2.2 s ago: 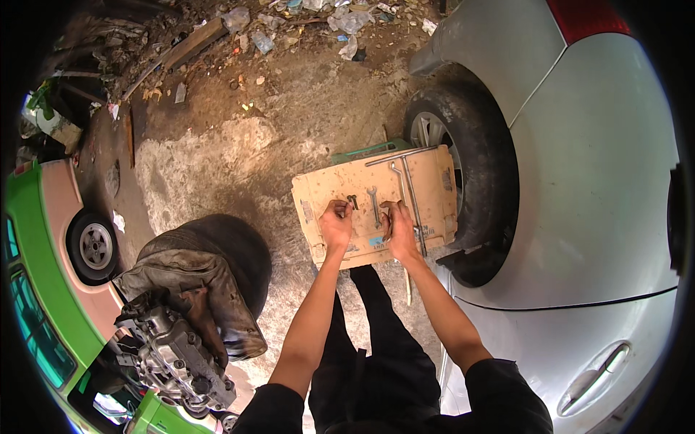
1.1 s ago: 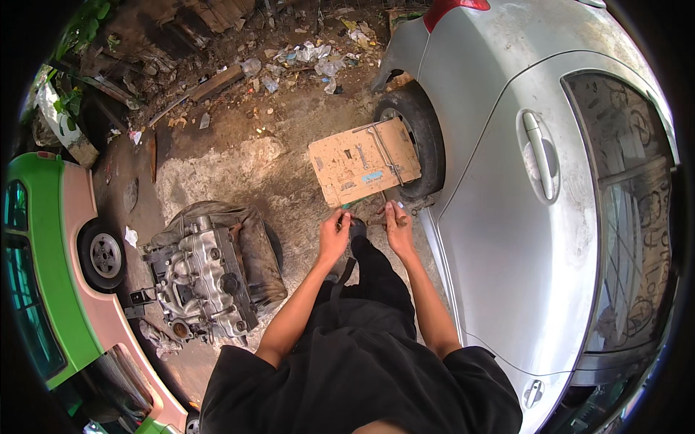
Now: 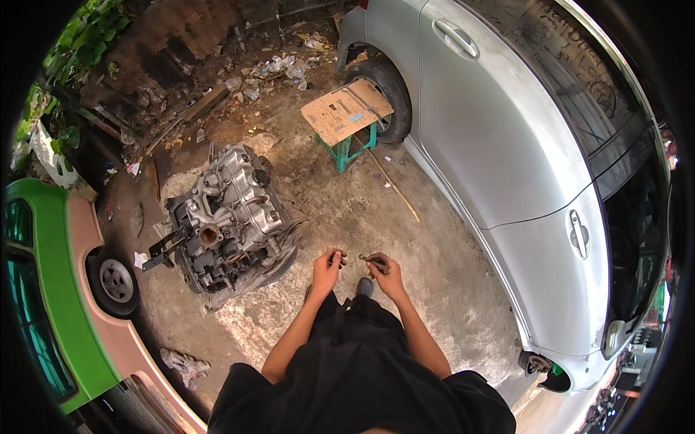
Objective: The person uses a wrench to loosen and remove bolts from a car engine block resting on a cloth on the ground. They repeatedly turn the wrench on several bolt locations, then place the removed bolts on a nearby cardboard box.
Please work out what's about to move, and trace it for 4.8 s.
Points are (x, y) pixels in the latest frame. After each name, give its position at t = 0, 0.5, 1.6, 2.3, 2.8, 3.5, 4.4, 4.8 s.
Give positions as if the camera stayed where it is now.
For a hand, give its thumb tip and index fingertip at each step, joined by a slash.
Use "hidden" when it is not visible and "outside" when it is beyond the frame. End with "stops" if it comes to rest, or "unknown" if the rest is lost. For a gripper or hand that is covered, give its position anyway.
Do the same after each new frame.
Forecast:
small metal wrench: (372, 261) (317, 293) (245, 329) (253, 289) hidden hidden (277, 263) (280, 256)
small dark bolt: (340, 258) (277, 290) (198, 315) hidden hidden hidden hidden hidden
left hand: (339, 252)/(344, 255) (279, 284)/(285, 287) (199, 313)/(205, 317) (202, 276)/(207, 276) (205, 270)/(210, 266) (199, 263)/(203, 261) stops
right hand: (367, 262)/(367, 260) (310, 293)/(312, 289) (246, 326)/(248, 327) (254, 284)/(255, 289) (263, 257)/(272, 262) (263, 254)/(277, 261) (266, 257)/(267, 263) (270, 255)/(274, 260)

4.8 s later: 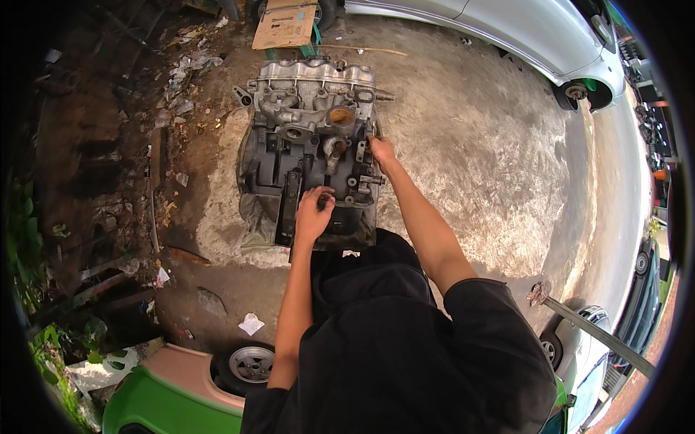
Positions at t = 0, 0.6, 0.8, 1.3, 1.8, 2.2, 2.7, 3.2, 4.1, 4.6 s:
small metal wrench: (375, 130) (376, 137) (376, 135) (375, 135) (376, 131) hidden hidden hidden hidden (377, 172)
left hand: (331, 199)/(331, 191) (338, 187)/(337, 174) (339, 193)/(336, 174) (340, 195)/(335, 174) (340, 190)/(329, 165) (349, 186)/(324, 157) (346, 153)/(322, 144) (346, 155)/(325, 143) (345, 155)/(322, 141) (347, 150)/(322, 139)
right hand: (368, 136)/(370, 143) (379, 115)/(369, 126) (380, 114)/(370, 125) (384, 115)/(371, 124) (381, 114)/(374, 125) (377, 114)/(375, 125) (374, 122)/(375, 129) (378, 122)/(376, 129) (375, 121)/(376, 131) (372, 162)/(374, 181)

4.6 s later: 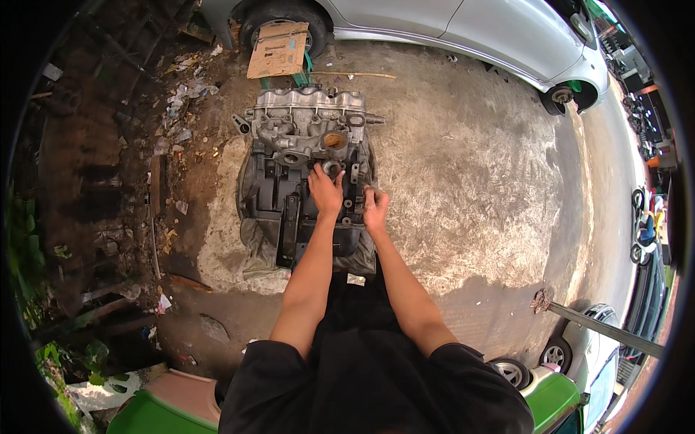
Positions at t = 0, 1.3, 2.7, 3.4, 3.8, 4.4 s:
small metal wrench: (371, 193) (373, 207) (372, 172) (370, 153) (371, 151) (371, 177)
left hand: (342, 174)/(318, 165) (326, 224)/(322, 211) stops
right hand: (366, 184)/(369, 202) (384, 194)/(377, 193) (370, 153)/(375, 162) (366, 152)/(372, 160) (367, 154)/(371, 159) (365, 176)/(367, 175)

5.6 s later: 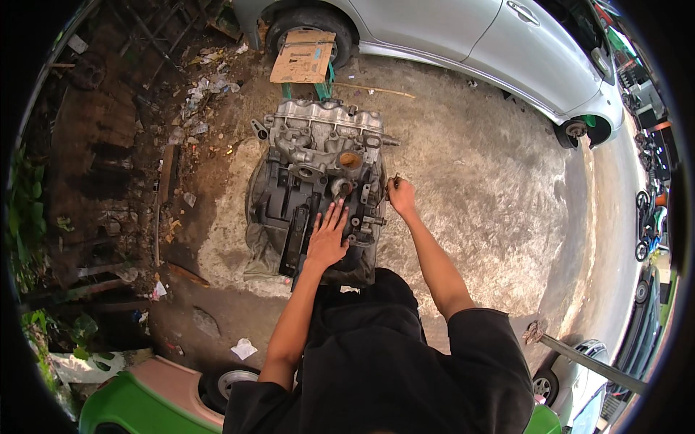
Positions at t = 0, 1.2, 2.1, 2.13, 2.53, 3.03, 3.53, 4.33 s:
small metal wrench: (393, 184) (385, 176) (376, 221) (377, 222) (396, 202) (389, 186) (382, 176) (383, 178)
right hand: (389, 178)/(392, 187) (378, 171)/(385, 177) (372, 225)/(374, 219) (374, 225)/(376, 220) (399, 200)/(399, 202) (386, 177)/(392, 183) (376, 173)/(383, 179) (374, 179)/(379, 185)

